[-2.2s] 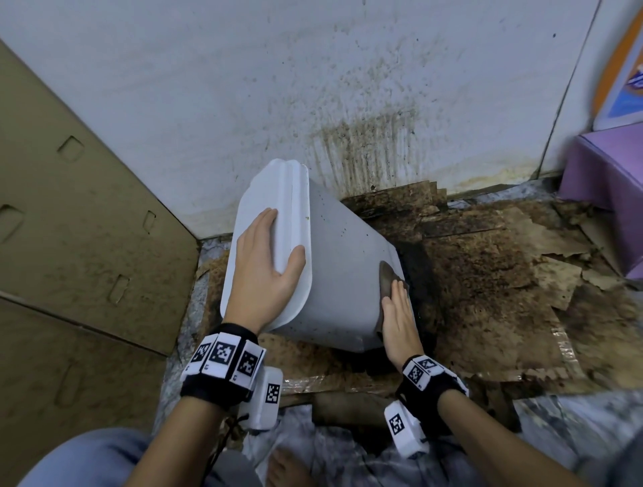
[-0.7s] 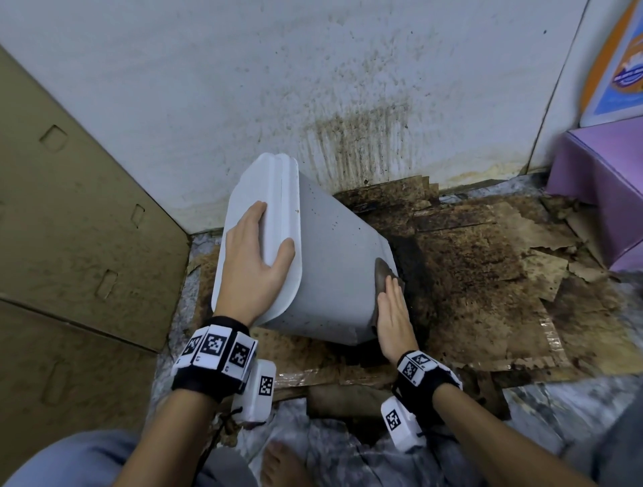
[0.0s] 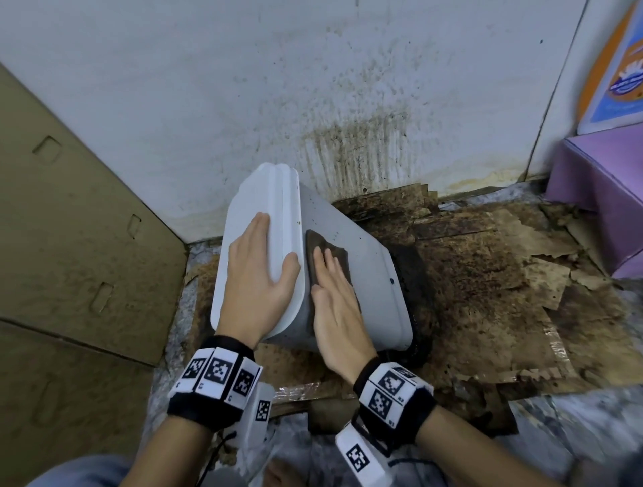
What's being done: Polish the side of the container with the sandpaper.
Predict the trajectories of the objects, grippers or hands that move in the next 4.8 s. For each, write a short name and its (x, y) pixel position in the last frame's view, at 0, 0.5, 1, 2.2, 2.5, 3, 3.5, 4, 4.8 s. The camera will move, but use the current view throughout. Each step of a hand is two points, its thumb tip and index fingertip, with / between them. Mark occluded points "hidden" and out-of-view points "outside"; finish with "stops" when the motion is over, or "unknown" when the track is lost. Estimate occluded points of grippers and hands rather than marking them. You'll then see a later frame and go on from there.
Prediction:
dark brown sandpaper sheet: (323, 257) (319, 242) (313, 211) (371, 254) (342, 241) (338, 244) (373, 253) (360, 255) (375, 283)
left hand: (291, 253)/(263, 216) (289, 253)/(262, 211) (287, 255)/(262, 211) (283, 256)/(260, 210) (281, 256)/(259, 211) (270, 261)/(249, 215) (276, 258)/(254, 213) (279, 257)/(258, 212) (274, 261)/(253, 216)
right hand: (321, 282)/(318, 247) (312, 257)/(314, 223) (303, 220)/(306, 194) (363, 254)/(377, 242) (329, 252)/(339, 229) (331, 259)/(339, 233) (365, 255)/(378, 244) (348, 260)/(362, 242) (374, 299)/(379, 276)

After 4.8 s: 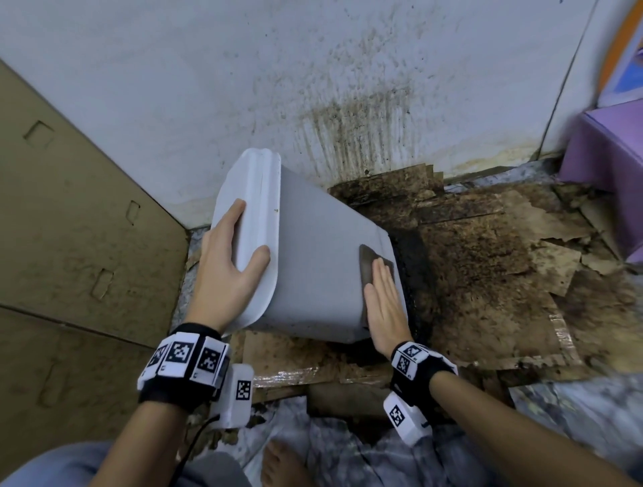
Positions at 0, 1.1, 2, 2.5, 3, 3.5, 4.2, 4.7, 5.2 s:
grey plastic bin with white lid: (299, 249) (296, 251) (290, 246) (287, 249) (278, 245) (284, 248) (283, 242) (286, 244) (279, 246)
dark brown sandpaper sheet: (372, 269) (349, 258) (308, 237) (306, 232) (284, 217) (292, 191) (290, 190) (289, 182) (285, 210)
left hand: (262, 248)/(240, 201) (264, 245)/(241, 198) (274, 242)/(247, 199) (269, 242)/(245, 197) (258, 233)/(254, 194) (261, 234)/(253, 193) (266, 234)/(262, 193) (263, 234)/(258, 193) (258, 236)/(254, 194)
right hand: (371, 285)/(377, 262) (349, 279)/(350, 250) (306, 256)/(296, 222) (305, 250)/(311, 226) (282, 234)/(288, 202) (289, 173)/(287, 157) (286, 209)/(281, 185) (283, 197)/(284, 171) (281, 227)/(283, 197)

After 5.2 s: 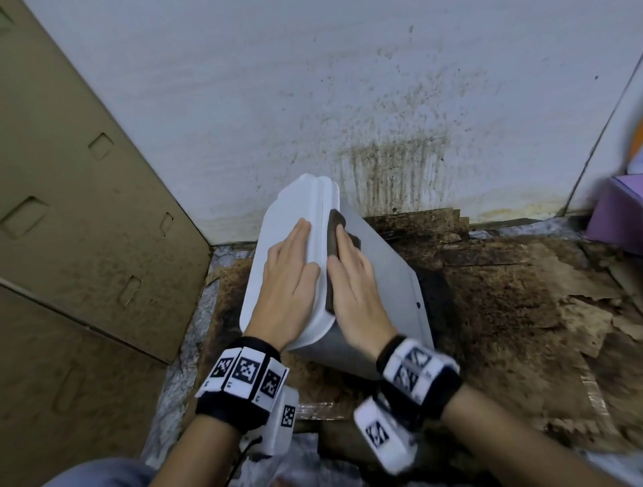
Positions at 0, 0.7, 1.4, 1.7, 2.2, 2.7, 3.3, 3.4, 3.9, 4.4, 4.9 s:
grey plastic bin with white lid: (325, 275) (335, 277) (343, 282) (345, 279) (350, 277) (357, 271) (392, 273) (398, 274) (406, 273) (405, 276) (398, 276)
dark brown sandpaper sheet: (336, 241) (349, 264) (416, 316) (415, 311) (372, 258) (404, 228) (460, 240) (466, 238) (478, 256) (474, 284) (476, 216)
left hand: (309, 264)/(306, 223) (311, 264)/(307, 223) (311, 265)/(306, 224) (312, 265)/(307, 223) (333, 263)/(326, 218) (380, 234)/(373, 205) (353, 248)/(331, 233) (361, 250)/(335, 238) (387, 256)/(348, 237) (382, 247)/(356, 224) (355, 252)/(313, 246)
right hand: (332, 257)/(333, 228) (349, 287)/(350, 252) (408, 324)/(420, 306) (410, 322)/(413, 302) (385, 250)/(377, 222) (398, 241)/(408, 213) (443, 237)/(451, 208) (447, 240)/(459, 212) (436, 262)/(471, 222) (420, 280)/(483, 252) (445, 212)/(487, 194)

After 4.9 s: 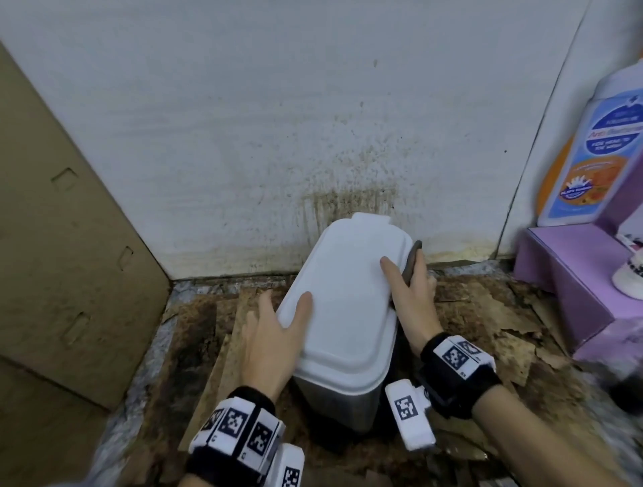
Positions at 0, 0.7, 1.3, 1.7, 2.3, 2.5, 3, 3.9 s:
grey plastic bin with white lid: (347, 313) (346, 312) (351, 316) (353, 314) (362, 319) (362, 318) (359, 318) (312, 312)
dark brown sandpaper sheet: (411, 261) (422, 240) (441, 270) (431, 235) (468, 279) (472, 285) (467, 276) (374, 285)
left hand: (308, 291)/(272, 285) (303, 297)/(262, 283) (296, 283)/(250, 278) (315, 300)/(272, 283) (298, 270)/(261, 257) (293, 264)/(262, 252) (283, 263)/(260, 248) (339, 249)/(342, 224)
right hand: (385, 257)/(420, 243) (401, 236)/(420, 225) (411, 263)/(451, 257) (429, 234)/(427, 231) (454, 271)/(469, 259) (469, 282)/(473, 272) (475, 286)/(460, 290) (399, 255)/(390, 285)

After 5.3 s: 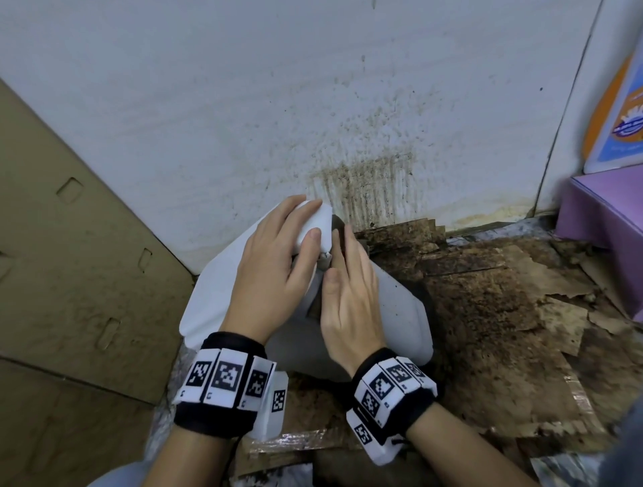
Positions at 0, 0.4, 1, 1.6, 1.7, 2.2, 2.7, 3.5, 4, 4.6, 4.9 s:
dark brown sandpaper sheet: (335, 246) (355, 276) (342, 279) (317, 272) (317, 273) (350, 282) (321, 264) (381, 291) (334, 271) (399, 307) (391, 300)
left hand: (311, 230)/(317, 202) (302, 226)/(310, 200) (295, 226)/(305, 202) (286, 226)/(296, 200) (285, 227)/(296, 201) (291, 229)/(300, 203) (288, 226)/(295, 198) (286, 226)/(295, 199) (296, 229)/(303, 201) (279, 227)/(287, 201) (270, 229)/(279, 200)
right hand: (333, 267)/(336, 230) (362, 281)/(364, 250) (345, 268)/(349, 238) (302, 269)/(321, 226) (302, 270)/(321, 226) (358, 271)/(361, 247) (321, 261)/(329, 229) (380, 296)/(385, 270) (342, 273)/(341, 240) (406, 309)/(404, 284) (394, 303)/(395, 278)

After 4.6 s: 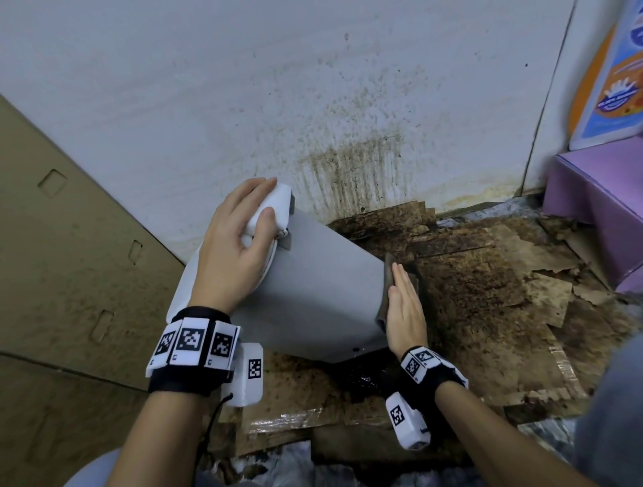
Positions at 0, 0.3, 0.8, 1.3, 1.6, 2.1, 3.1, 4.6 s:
grey plastic bin with white lid: (299, 281) (296, 281) (289, 285) (296, 283) (295, 282) (292, 280) (297, 281) (284, 282)
dark brown sandpaper sheet: (389, 286) (381, 279) (316, 254) (393, 288) (394, 284) (342, 260) (403, 290) (320, 262)
left hand: (265, 207)/(272, 181) (255, 210)/(264, 181) (258, 212)/(266, 184) (255, 211)/(263, 182) (250, 209)/(259, 180) (255, 207)/(266, 179) (248, 206)/(260, 180) (254, 210)/(264, 183)
right hand: (396, 287)/(393, 264) (383, 282)/(384, 258) (319, 260)/(318, 226) (398, 300)/(398, 275) (393, 297)/(396, 274) (328, 265)/(340, 233) (404, 307)/(406, 286) (304, 277)/(322, 233)

